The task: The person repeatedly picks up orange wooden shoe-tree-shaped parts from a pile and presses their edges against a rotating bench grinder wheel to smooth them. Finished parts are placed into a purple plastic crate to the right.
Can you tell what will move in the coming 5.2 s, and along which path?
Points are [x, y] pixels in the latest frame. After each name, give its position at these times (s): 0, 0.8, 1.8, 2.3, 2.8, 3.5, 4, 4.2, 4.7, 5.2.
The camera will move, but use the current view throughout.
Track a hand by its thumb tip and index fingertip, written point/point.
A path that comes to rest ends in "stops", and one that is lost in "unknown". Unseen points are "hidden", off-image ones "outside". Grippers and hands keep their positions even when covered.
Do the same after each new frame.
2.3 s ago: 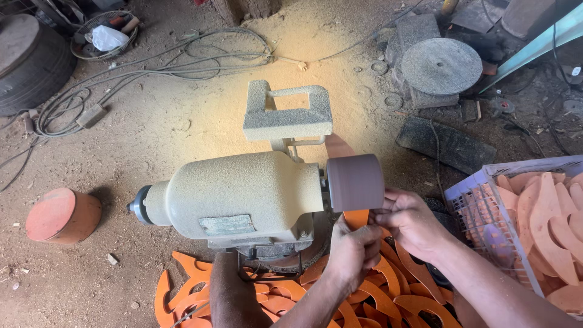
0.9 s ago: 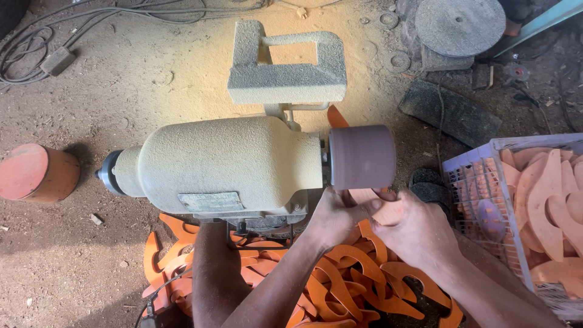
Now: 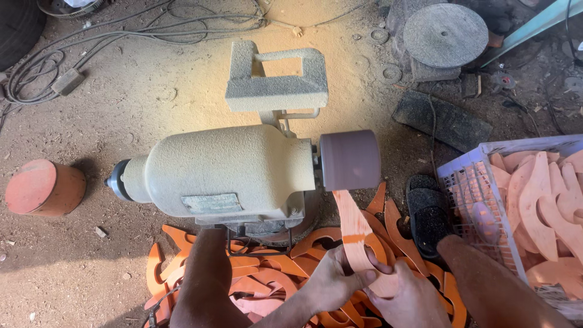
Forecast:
curved orange wooden part: [355, 239] [354, 234] [355, 216] [354, 202] [356, 237] [360, 238] [360, 244] [364, 256] [368, 258] [387, 241]
left hand: [376, 272]/[381, 265] [374, 267]/[380, 259] [378, 251]/[376, 225] [369, 217]/[369, 201] [380, 277]/[381, 259] [382, 276]/[384, 253] [379, 285]/[380, 267] [370, 304]/[381, 278] [364, 291]/[362, 278] [369, 266]/[368, 253]
right hand: [364, 286]/[392, 274] [361, 282]/[384, 261] [367, 248]/[388, 244] [365, 232]/[382, 218] [369, 282]/[390, 261] [366, 274]/[384, 246] [372, 272]/[385, 237] [379, 254]/[391, 216] [389, 210]/[389, 213] [448, 179]/[432, 175]

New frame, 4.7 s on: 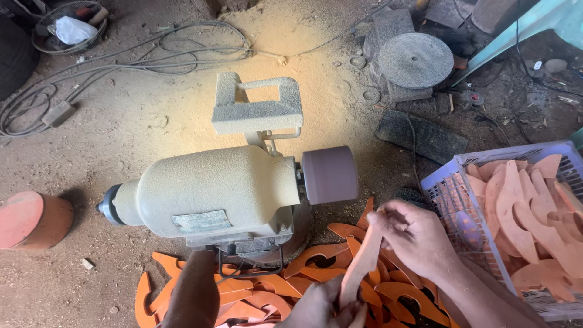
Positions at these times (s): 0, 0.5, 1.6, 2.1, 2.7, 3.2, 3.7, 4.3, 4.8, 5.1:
curved orange wooden part: [357, 272] [375, 254] hidden hidden hidden hidden hidden hidden hidden hidden
curved orange wooden part: hidden hidden hidden [335, 252] [324, 231] [325, 218] [331, 253] [329, 237] [338, 251] [336, 222]
left hand: [356, 305]/[353, 292] [360, 280]/[358, 267] [342, 286]/[335, 261] [326, 274]/[328, 243] [330, 250]/[328, 234] [330, 241]/[325, 217] [334, 280]/[331, 253] [332, 258]/[328, 235] [345, 276]/[339, 257] [343, 243]/[337, 224]
right hand: [373, 222]/[374, 225] [426, 190]/[412, 187] [510, 246]/[516, 227] [401, 246]/[405, 252] [362, 212]/[341, 197] [359, 199]/[361, 192] [367, 237]/[339, 213] [360, 222]/[339, 202] [363, 235]/[343, 219] [351, 207]/[341, 193]

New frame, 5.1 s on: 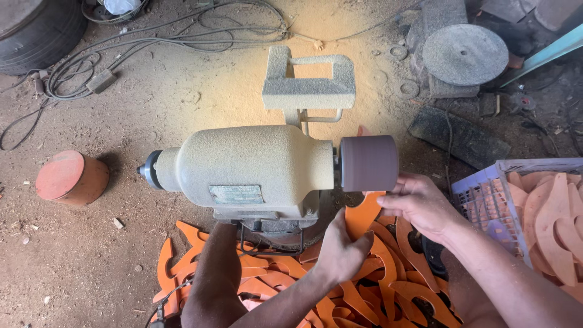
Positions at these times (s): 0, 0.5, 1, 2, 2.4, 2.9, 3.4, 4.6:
curved orange wooden part: [363, 213] [368, 261] [363, 219] [355, 195] [366, 200] [363, 197] stops
left hand: [369, 235]/[365, 215] [374, 284]/[371, 259] [368, 240]/[363, 221] [372, 208]/[365, 191] [381, 252]/[374, 222] [379, 206]/[378, 190] [376, 242]/[375, 225] [373, 206]/[372, 190]
right hand: [381, 200]/[371, 185] [381, 247]/[371, 227] [387, 208]/[369, 188] [394, 185]/[394, 174] [414, 226]/[378, 186] [401, 184]/[385, 164] [412, 221]/[377, 185] [399, 197]/[384, 168]

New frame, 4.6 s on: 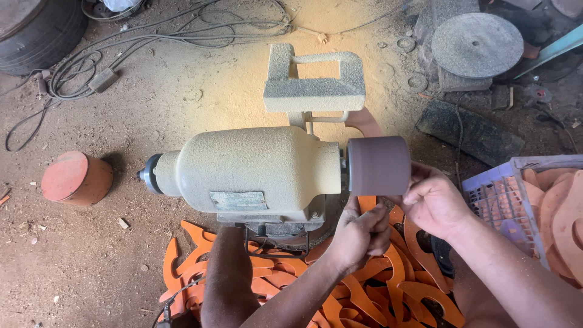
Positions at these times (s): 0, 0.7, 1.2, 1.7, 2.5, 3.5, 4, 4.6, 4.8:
curved orange wooden part: [367, 199] [389, 270] [385, 221] [375, 205] [366, 202] [370, 239] [379, 242] [375, 217] [376, 222]
left hand: [381, 207]/[380, 191] [347, 284]/[359, 272] [395, 232]/[400, 221] [389, 228]/[392, 201] [380, 208]/[386, 196] [383, 261]/[386, 248] [383, 292]/[366, 241] [380, 237]/[373, 225] [383, 241]/[374, 226]
right hand: [408, 197]/[392, 167] [443, 261]/[435, 217] [394, 282]/[402, 263] [380, 257]/[390, 255] [372, 242]/[383, 233] [374, 285]/[387, 265] [379, 252]/[380, 250] [384, 217]/[375, 190] [385, 224]/[376, 197]

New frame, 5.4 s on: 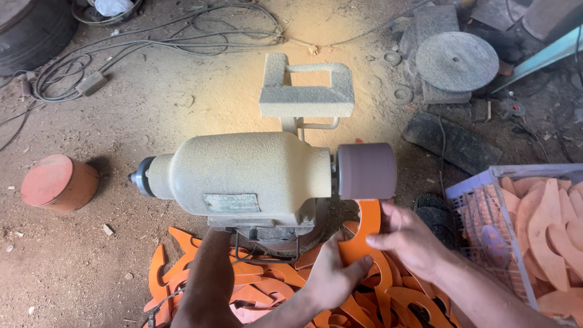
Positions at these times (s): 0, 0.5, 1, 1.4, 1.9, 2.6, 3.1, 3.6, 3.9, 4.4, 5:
curved orange wooden part: [363, 239] [370, 246] [368, 278] [367, 285] [371, 289] [356, 206] [359, 237] [353, 205] [363, 225] [358, 207] [364, 237]
left hand: [368, 260]/[360, 247] [379, 263]/[369, 249] [377, 300]/[365, 288] [378, 305]/[368, 293] [380, 310]/[370, 296] [371, 223]/[368, 217] [370, 255]/[364, 241] [377, 220]/[370, 208] [380, 259]/[372, 237] [383, 222]/[372, 206] [385, 278]/[371, 246]
right hand: [372, 242]/[358, 210] [377, 246]/[365, 213] [375, 280]/[357, 246] [369, 286]/[354, 252] [373, 290]/[361, 258] [374, 214]/[361, 187] [380, 248]/[357, 227] [379, 208]/[370, 192] [383, 240]/[360, 200] [384, 213]/[367, 190] [394, 261]/[360, 222]

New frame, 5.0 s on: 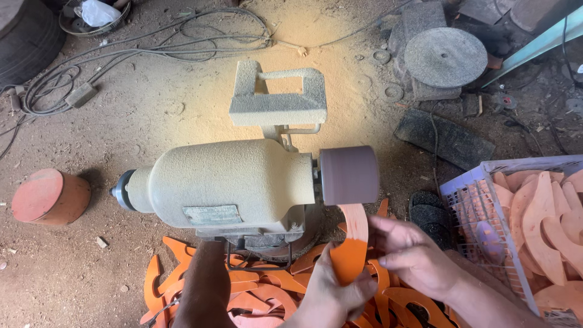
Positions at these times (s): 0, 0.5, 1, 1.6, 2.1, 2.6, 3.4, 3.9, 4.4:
curved orange wooden part: [354, 241] [353, 218] [365, 272] [365, 209] [357, 222] [358, 226] [359, 248] [360, 209] [356, 249]
left hand: [375, 282]/[361, 249] [364, 254]/[354, 228] [326, 244]/[335, 259] [365, 224]/[366, 203] [369, 237]/[369, 221] [376, 247]/[375, 236] [382, 276]/[382, 258] [372, 217]/[374, 209] [380, 269]/[381, 262]
right hand: [384, 264]/[350, 225] [380, 233]/[353, 207] [415, 280]/[419, 268] [375, 232]/[382, 223] [382, 256]/[394, 249] [382, 267]/[392, 259] [388, 291]/[400, 267] [385, 241]/[400, 234] [393, 297]/[409, 267]

